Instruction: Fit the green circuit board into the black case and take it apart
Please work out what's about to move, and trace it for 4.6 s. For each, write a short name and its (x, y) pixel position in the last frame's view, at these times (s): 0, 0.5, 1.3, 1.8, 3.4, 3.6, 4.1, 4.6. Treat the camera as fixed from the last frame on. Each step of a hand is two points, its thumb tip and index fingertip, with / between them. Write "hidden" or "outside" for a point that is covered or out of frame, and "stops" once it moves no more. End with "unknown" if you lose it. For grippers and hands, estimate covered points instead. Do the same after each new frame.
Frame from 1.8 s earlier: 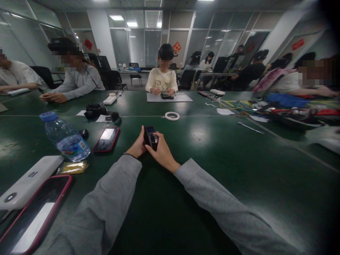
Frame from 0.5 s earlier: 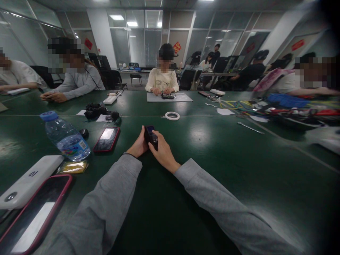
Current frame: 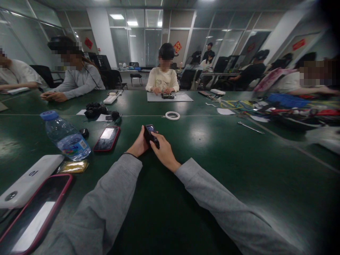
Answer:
black plastic case: (151, 137) (156, 133) (156, 134) (162, 134) hidden (172, 128) (169, 132) (171, 134)
left hand: (144, 126)/(157, 130) (146, 126)/(154, 130) (147, 126)/(148, 126) (153, 130)/(154, 129) (141, 127)/(151, 129) (140, 128)/(150, 128) (141, 127)/(150, 127) (146, 127)/(152, 128)
right hand: (152, 142)/(152, 133) (159, 137)/(159, 128) (160, 134)/(160, 129) (162, 132)/(165, 127) unknown

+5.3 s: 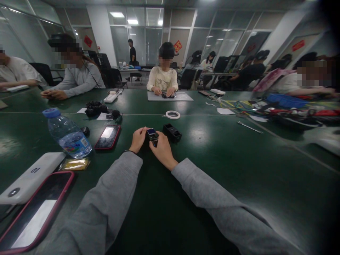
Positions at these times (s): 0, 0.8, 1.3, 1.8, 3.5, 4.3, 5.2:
left hand: (147, 128)/(150, 130) (139, 124)/(141, 133) stops
right hand: (152, 142)/(155, 131) (173, 138)/(174, 130) (176, 134)/(177, 132) (173, 136)/(173, 131) unknown

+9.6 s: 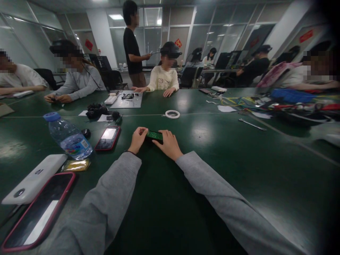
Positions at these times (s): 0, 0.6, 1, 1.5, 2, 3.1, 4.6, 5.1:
right hand: (154, 141)/(159, 132) (154, 141)/(159, 133) (158, 140)/(160, 131) (160, 136)/(165, 127) (163, 134)/(164, 128) (165, 133)/(166, 127) stops

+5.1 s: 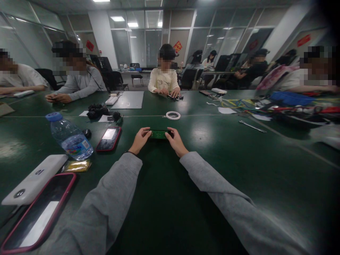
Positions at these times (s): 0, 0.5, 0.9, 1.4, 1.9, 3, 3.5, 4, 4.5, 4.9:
black plastic case: (159, 134) (158, 134) (159, 134) (159, 134) (158, 135) (154, 138) (168, 127) (166, 132) stops
green circuit board with small screen: (159, 135) (158, 135) (159, 135) (159, 135) hidden hidden (154, 139) stops
left hand: (151, 132)/(150, 129) (151, 131)/(151, 129) (150, 131)/(151, 129) (152, 132)/(151, 128) (150, 130)/(150, 127) (145, 130)/(147, 127) (145, 130)/(147, 127) (146, 139)/(148, 128) (145, 137)/(146, 128) (146, 135)/(146, 128)
right hand: (166, 133)/(168, 128) (166, 133)/(167, 128) (163, 135)/(166, 128) (163, 137)/(166, 129) (162, 140)/(160, 131) (155, 144)/(157, 135) (167, 132)/(172, 126) (164, 136)/(170, 130) (160, 138)/(165, 131) (163, 137)/(168, 131)

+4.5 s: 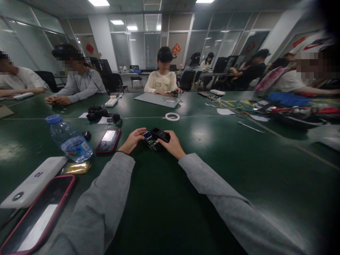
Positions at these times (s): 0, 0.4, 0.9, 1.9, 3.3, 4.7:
left hand: (144, 138)/(146, 129) (145, 136)/(146, 130) (145, 136)/(146, 130) (144, 131)/(147, 130) (144, 132)/(148, 131) (152, 135)/(152, 134)
right hand: (159, 140)/(164, 133) (162, 138)/(167, 132) (169, 131)/(166, 132) (160, 138)/(160, 131) (155, 144)/(155, 134) (162, 143)/(161, 133)

